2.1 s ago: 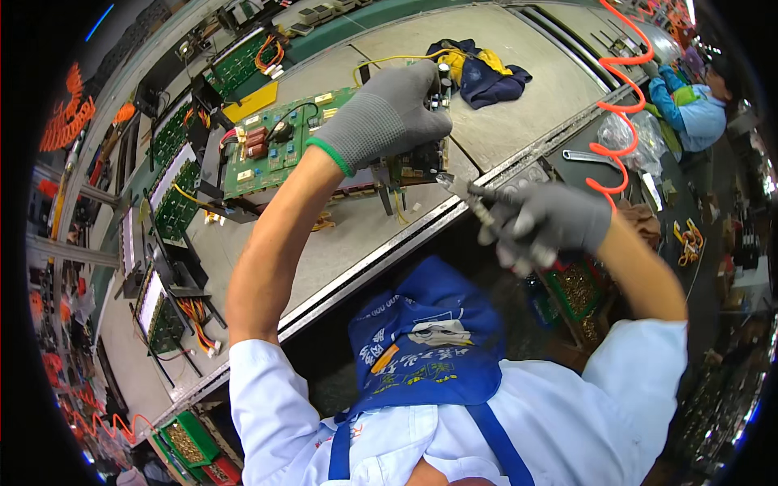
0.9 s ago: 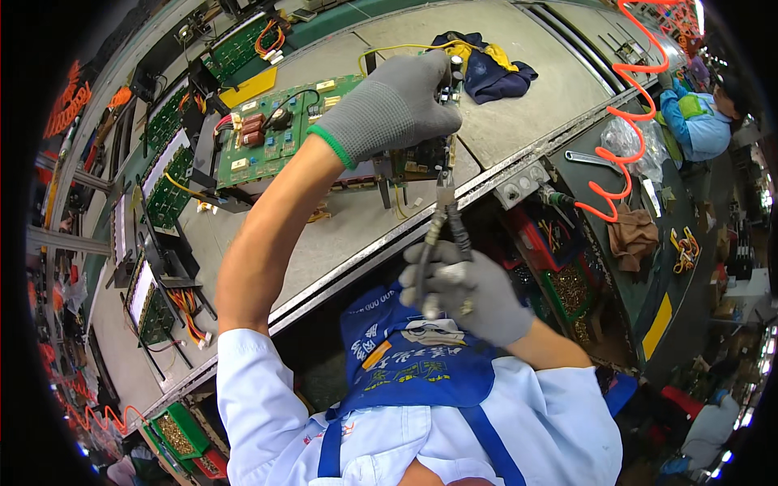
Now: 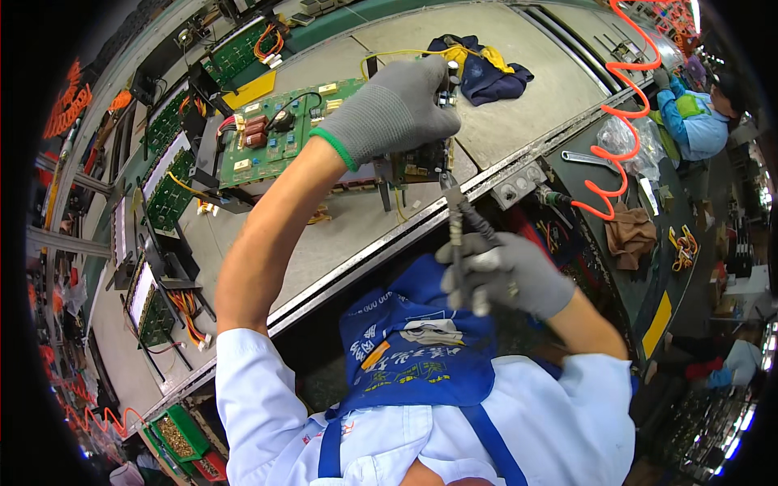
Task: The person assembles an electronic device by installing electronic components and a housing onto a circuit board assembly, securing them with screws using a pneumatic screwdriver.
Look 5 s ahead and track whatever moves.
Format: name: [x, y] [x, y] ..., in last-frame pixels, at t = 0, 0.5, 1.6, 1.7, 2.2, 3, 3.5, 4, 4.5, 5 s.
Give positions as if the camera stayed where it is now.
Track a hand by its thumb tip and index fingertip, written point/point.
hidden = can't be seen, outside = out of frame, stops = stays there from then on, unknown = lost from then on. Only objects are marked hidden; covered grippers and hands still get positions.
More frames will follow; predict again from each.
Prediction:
black-handled pliers: [466, 231] [483, 217] [474, 225] [497, 198] [454, 239] [495, 195] [400, 239] [510, 185] [424, 244] [420, 256]
right hand: [477, 261]/[443, 257] [506, 242]/[481, 248] [493, 254]/[467, 261] [532, 220]/[513, 232] [464, 273]/[421, 261] [529, 219]/[504, 234] [384, 260]/[357, 243] [549, 210]/[536, 231] [415, 278]/[380, 258] [408, 310]/[378, 273]

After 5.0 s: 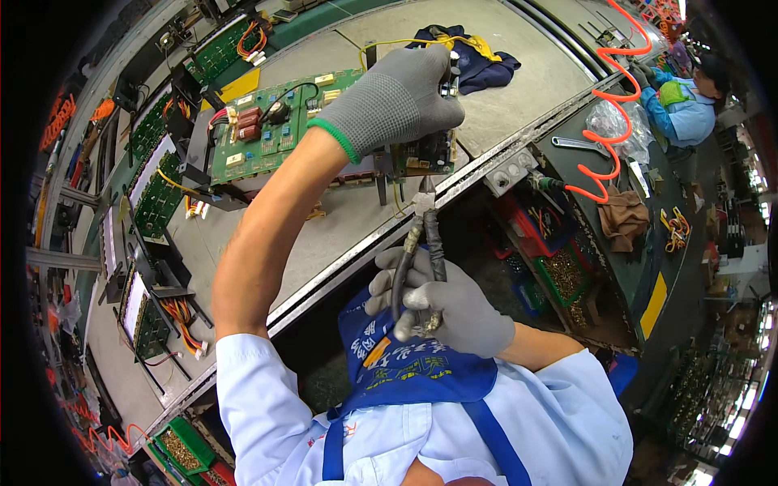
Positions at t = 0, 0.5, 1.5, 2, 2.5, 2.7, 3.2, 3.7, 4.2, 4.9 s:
black-handled pliers: [422, 247] [432, 235] [455, 230] [475, 221] [502, 158] [486, 198] [413, 229] [504, 186] [394, 238] [479, 217]
right hand: [414, 303]/[379, 266] [434, 294]/[387, 241] [464, 273]/[423, 258] [502, 264]/[467, 260] [539, 175]/[523, 195] [513, 224]/[484, 232] [407, 261]/[374, 240] [532, 206]/[509, 225] [386, 261]/[357, 246] [501, 252]/[462, 255]

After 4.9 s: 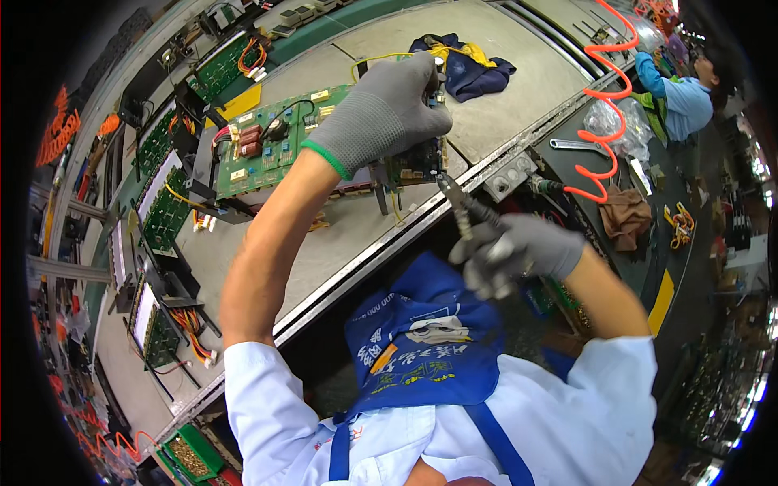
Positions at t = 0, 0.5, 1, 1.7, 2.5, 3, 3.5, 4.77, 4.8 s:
black-handled pliers: [474, 222] [454, 232] [483, 219] [503, 182] [418, 235] [497, 175] [420, 238] [509, 175] [503, 170]
left hand: [440, 108]/[421, 84] [440, 110]/[421, 87] [441, 110]/[424, 91] [437, 105]/[420, 84] [433, 106]/[415, 88] [431, 102]/[411, 83] [432, 106]/[420, 91] [468, 202]/[485, 154] [466, 200]/[481, 151]
right hand: [496, 255]/[460, 260] [470, 271]/[438, 271] [511, 251]/[476, 260] [539, 201]/[517, 216] [409, 275]/[377, 251] [536, 193]/[517, 213] [416, 271]/[379, 257] [561, 202]/[530, 125] [531, 223]/[529, 124]

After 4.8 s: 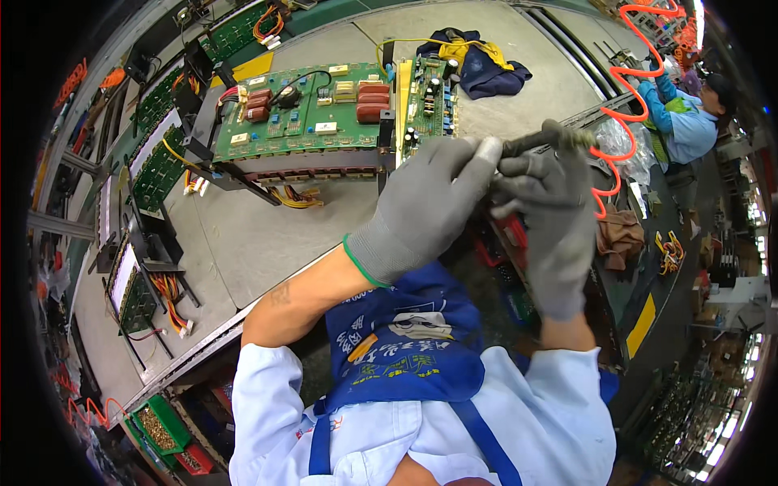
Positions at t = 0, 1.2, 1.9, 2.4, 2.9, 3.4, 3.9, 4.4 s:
black-handled pliers: [520, 170] [522, 146] [517, 146] [512, 141] [479, 142] [511, 118] [482, 98] [523, 160]
left hand: [475, 194]/[500, 148] [408, 208]/[395, 197] stops
right hand: [548, 225]/[551, 130] [559, 143]/[568, 72] [548, 137]/[551, 71] [541, 133]/[541, 67] [479, 143]/[439, 117] [521, 90]/[503, 50] [493, 102]/[452, 64] [561, 171]/[563, 120]

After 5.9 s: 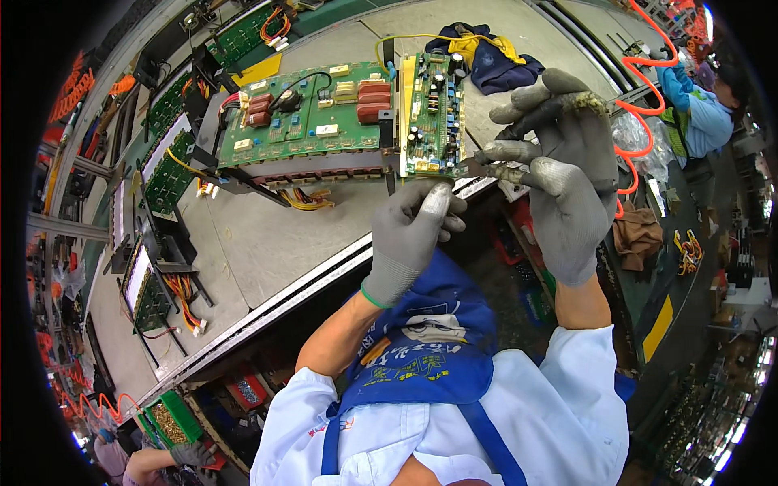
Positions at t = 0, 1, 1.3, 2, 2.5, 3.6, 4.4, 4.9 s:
black-handled pliers: [529, 152] [515, 180] [499, 158] [480, 124] [370, 151] [386, 226] [417, 218] [425, 217]
left hand: [442, 191]/[447, 187] [450, 204]/[445, 196] [468, 188]/[444, 85] [496, 163]/[466, 119] [388, 169]/[403, 157] [390, 235]/[399, 235] [420, 244]/[424, 235] [430, 249]/[431, 236]
right hand: [548, 170]/[552, 77] [502, 160]/[477, 163] [515, 164]/[470, 183] [501, 7]/[469, 40] [526, 97]/[501, 82] [465, 178]/[476, 172] [476, 166]/[483, 159] [477, 161]/[482, 153]

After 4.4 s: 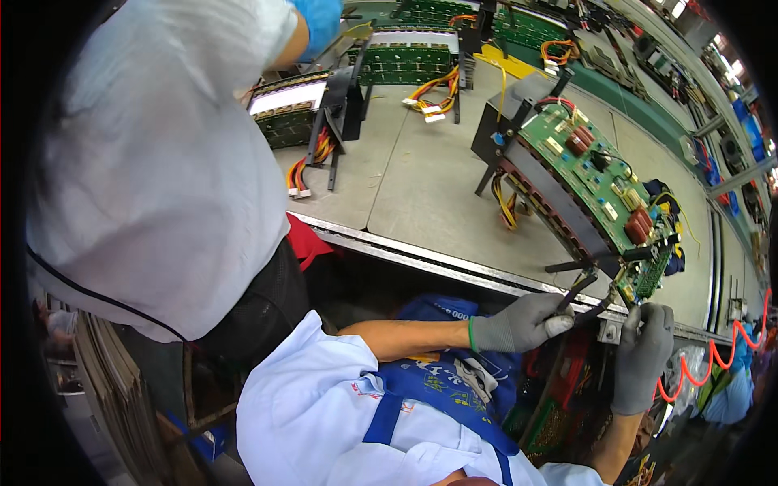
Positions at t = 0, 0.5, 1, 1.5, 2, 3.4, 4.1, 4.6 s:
black-handled pliers: [576, 306] [577, 309] [575, 319] [575, 324] [597, 361] [682, 321] stops
left hand: [569, 326]/[564, 318] [565, 332]/[564, 323] [567, 337]/[566, 327] [569, 342]/[566, 332] [574, 377]/[587, 359] [618, 297]/[621, 305] stops
right hand: [638, 312]/[644, 311] [638, 309]/[646, 308] [635, 312]/[641, 312] [640, 312]/[647, 309] [596, 380]/[606, 330] [708, 321]/[721, 287] [701, 314]/[717, 277] [698, 319]/[718, 283]

